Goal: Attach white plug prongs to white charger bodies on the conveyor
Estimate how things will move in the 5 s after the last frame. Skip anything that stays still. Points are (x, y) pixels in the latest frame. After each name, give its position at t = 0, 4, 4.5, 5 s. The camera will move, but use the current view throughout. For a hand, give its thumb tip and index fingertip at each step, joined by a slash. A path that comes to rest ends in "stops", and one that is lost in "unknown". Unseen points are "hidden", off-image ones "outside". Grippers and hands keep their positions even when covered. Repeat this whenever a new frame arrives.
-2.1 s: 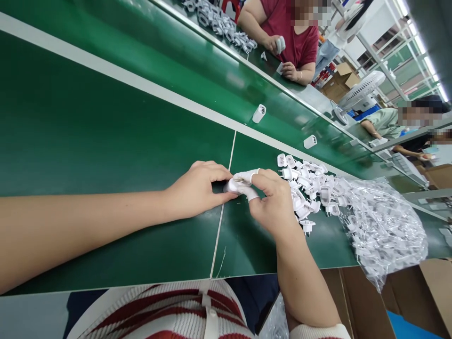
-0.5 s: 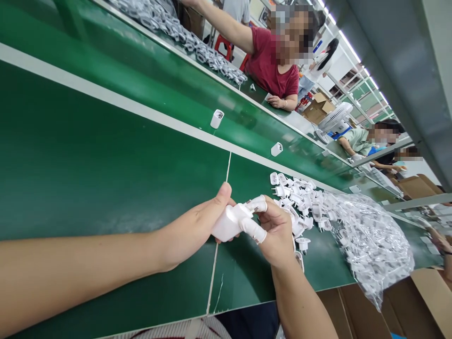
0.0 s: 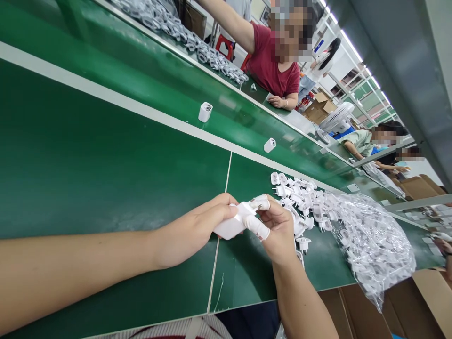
white charger body: (205, 112) (246, 224) (245, 218) (231, 215)
white two-pin plug cap: hidden hidden (264, 199) (238, 213)
left hand: (235, 204)/(234, 221) (251, 231)/(245, 208) (242, 225)/(240, 214) (240, 222)/(238, 215)

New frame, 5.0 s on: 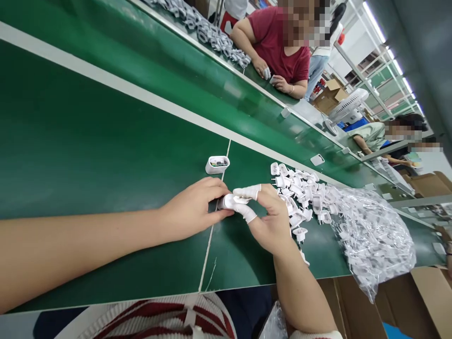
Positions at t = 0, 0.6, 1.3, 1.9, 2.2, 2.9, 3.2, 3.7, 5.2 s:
white charger body: (224, 202) (221, 203) (223, 203) (221, 203) (222, 203) (221, 202) (220, 203) (219, 202) (238, 185)
white two-pin plug cap: (232, 201) (228, 200) (229, 203) (226, 201) (227, 202) (225, 202) (223, 202) (218, 201) (238, 176)
left hand: (234, 210)/(233, 203) (233, 209)/(231, 204) (235, 210)/(232, 205) (232, 209)/(231, 206) (231, 210)/(234, 203) (231, 209)/(230, 206) (232, 210)/(231, 208) (230, 208)/(229, 206) (236, 194)/(235, 180)
right hand: (238, 202)/(235, 195) (242, 201)/(241, 207) (244, 202)/(236, 205) (234, 202)/(236, 193) (231, 204)/(232, 192) (235, 200)/(229, 198) (237, 200)/(229, 197) (235, 200)/(230, 197) (275, 181)/(276, 173)

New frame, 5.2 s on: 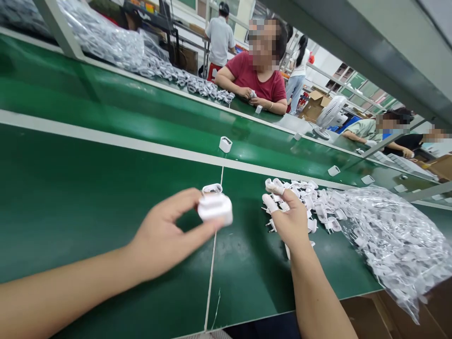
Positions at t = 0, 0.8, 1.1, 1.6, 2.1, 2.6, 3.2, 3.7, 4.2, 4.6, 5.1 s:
white charger body: (215, 211) (161, 126) (161, 126) (161, 126) (161, 126) (161, 126) hidden hidden hidden hidden hidden
white two-pin plug cap: (214, 202) (155, 117) (155, 117) (155, 117) (155, 117) (155, 117) hidden hidden hidden hidden hidden
white charger body: (225, 144) (208, 138) (200, 133) (228, 235) (223, 230) (218, 229) (210, 231) (208, 231) (205, 233) (206, 233) (212, 213)
white two-pin plug cap: hidden (278, 201) (274, 199) (266, 212) (241, 211) (215, 228) (198, 232) (203, 231) (198, 233) (200, 233) (211, 208)
left hand: (222, 218)/(221, 205) (215, 138)/(201, 127) (209, 136)/(201, 124) (227, 239)/(241, 216) (228, 238)/(232, 226) (229, 237)/(230, 228) (229, 234)/(228, 231) (229, 234)/(228, 230) (228, 234)/(227, 232) (227, 234)/(227, 231) (219, 212)/(221, 199)
right hand: (265, 196)/(266, 188) (279, 204)/(271, 202) (275, 190)/(267, 191) (266, 197)/(261, 196) (262, 208)/(256, 205) (230, 227)/(232, 222) (226, 226)/(214, 221) (232, 223)/(220, 224) (232, 225)/(219, 231) (231, 223)/(221, 223) (260, 202)/(258, 182)

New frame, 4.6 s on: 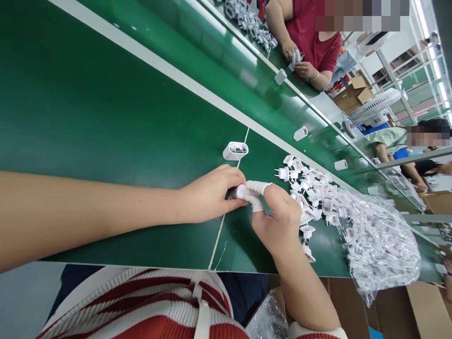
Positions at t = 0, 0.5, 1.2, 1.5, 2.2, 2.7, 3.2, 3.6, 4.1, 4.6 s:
white charger body: (235, 151) (235, 151) (235, 151) (243, 166) (250, 188) (248, 188) (242, 187) (242, 186) (242, 187) (256, 197)
white two-pin plug cap: hidden hidden (372, 192) (382, 217) (281, 185) (261, 186) (251, 186) (250, 185) (249, 187) (271, 201)
white charger body: (236, 193) (264, 175) (222, 56) stops
white two-pin plug cap: (243, 191) (264, 169) (220, 39) stops
left hand: (248, 200)/(245, 197) (253, 177)/(255, 163) (240, 133)/(237, 101) (253, 179)/(246, 170) (254, 200)/(250, 189) (252, 198)/(250, 192) (251, 197)/(251, 192) (250, 197)/(250, 192) (252, 197)/(247, 193) (257, 202)/(247, 195)
right hand: (256, 191)/(247, 188) (284, 180)/(290, 159) (296, 174)/(292, 160) (295, 176)/(288, 164) (275, 181)/(285, 165) (258, 191)/(270, 166) (255, 189)/(253, 181) (259, 188)/(255, 180) (261, 189)/(253, 186) (267, 200)/(254, 190)

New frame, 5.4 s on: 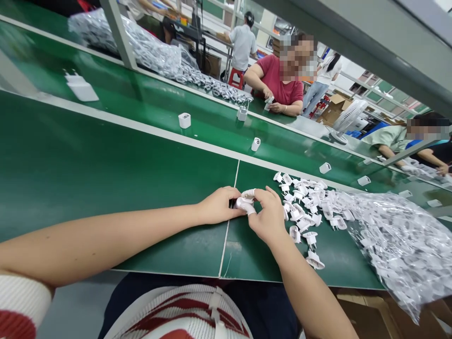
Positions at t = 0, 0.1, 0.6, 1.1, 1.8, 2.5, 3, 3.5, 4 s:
white charger body: (240, 203) (241, 203) (209, 112) (200, 111) (200, 111) (200, 111) hidden hidden hidden
white two-pin plug cap: (245, 202) (246, 202) (211, 107) (200, 104) (200, 104) (200, 104) hidden hidden hidden
white charger body: (184, 120) (184, 120) (184, 120) (214, 135) (249, 152) (244, 207) (233, 203) stops
white two-pin plug cap: hidden hidden hidden (275, 193) (263, 186) (255, 193) (242, 207) stops
white charger body: (256, 144) (256, 144) (256, 144) (256, 144) (242, 144) (240, 182) stops
left hand: (247, 212)/(242, 209) (247, 213)/(243, 209) (215, 122)/(204, 123) unknown
right hand: (251, 207)/(245, 200) (248, 205)/(244, 197) (272, 191)/(282, 187) (281, 200)/(274, 189) (265, 187)/(274, 177) (257, 195)/(260, 184) (244, 204)/(238, 201) (249, 204)/(240, 203) (248, 203)/(240, 205)

